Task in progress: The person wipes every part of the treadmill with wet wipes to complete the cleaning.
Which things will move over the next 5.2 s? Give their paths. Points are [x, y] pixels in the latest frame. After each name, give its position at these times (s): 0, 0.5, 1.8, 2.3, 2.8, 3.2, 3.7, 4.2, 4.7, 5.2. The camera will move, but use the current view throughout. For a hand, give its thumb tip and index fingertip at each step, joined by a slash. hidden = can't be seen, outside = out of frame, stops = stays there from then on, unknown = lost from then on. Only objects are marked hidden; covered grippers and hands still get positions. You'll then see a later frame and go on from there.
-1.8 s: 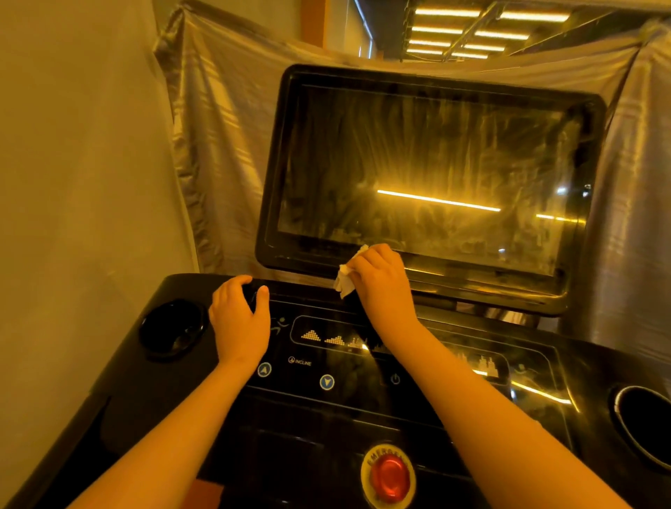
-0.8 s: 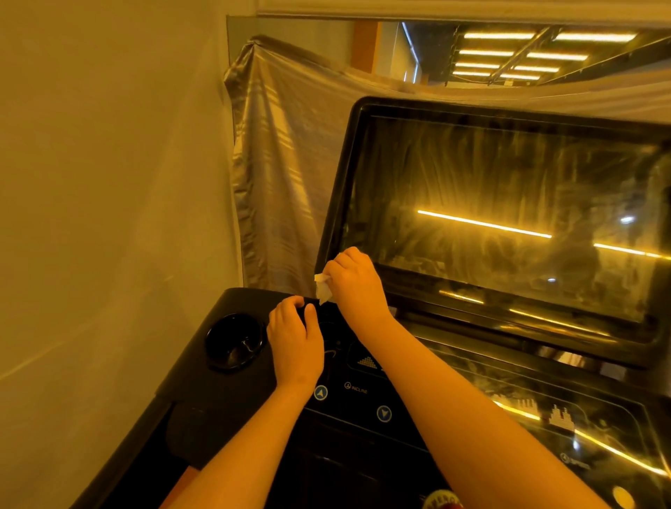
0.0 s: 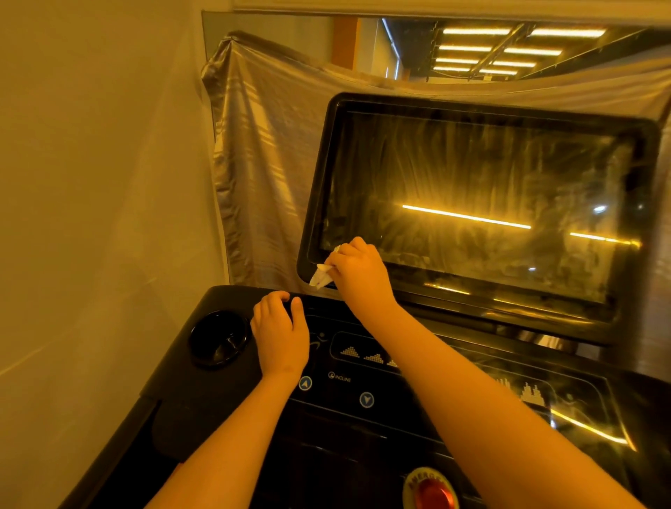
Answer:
white wet wipe: [322, 274] [383, 286] [353, 394] [253, 391] [176, 387] [195, 379] [117, 401] outside outside hidden
left hand: [294, 298]/[290, 295] [297, 298]/[290, 297] [347, 374]/[349, 353] [269, 381]/[261, 356] [183, 386]/[176, 360] [177, 378]/[182, 370] [119, 391]/[140, 379] outside outside unknown
right hand: [329, 269]/[328, 256] [396, 310]/[400, 299] [362, 389]/[359, 373] [260, 391]/[261, 385] [204, 380]/[194, 378] [222, 363]/[213, 362] [166, 385]/[160, 385] [48, 490]/[41, 482] outside unknown

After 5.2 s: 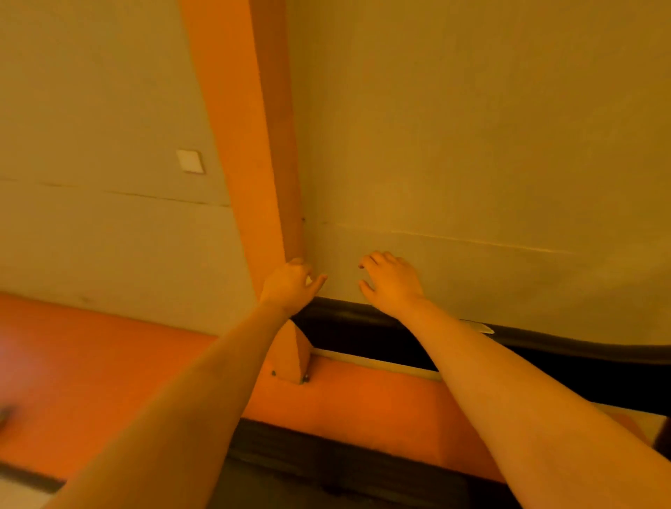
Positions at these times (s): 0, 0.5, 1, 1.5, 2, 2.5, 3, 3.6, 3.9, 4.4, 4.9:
white wet wipe: [309, 280] [220, 329] [107, 391] outside outside outside hidden hidden hidden outside outside
left hand: [323, 273]/[307, 286] [160, 299]/[148, 311] [122, 339]/[108, 353] outside outside outside outside outside outside outside outside
right hand: [358, 276]/[359, 260] [195, 287]/[194, 272] [147, 302]/[142, 289] outside outside outside outside outside outside outside outside

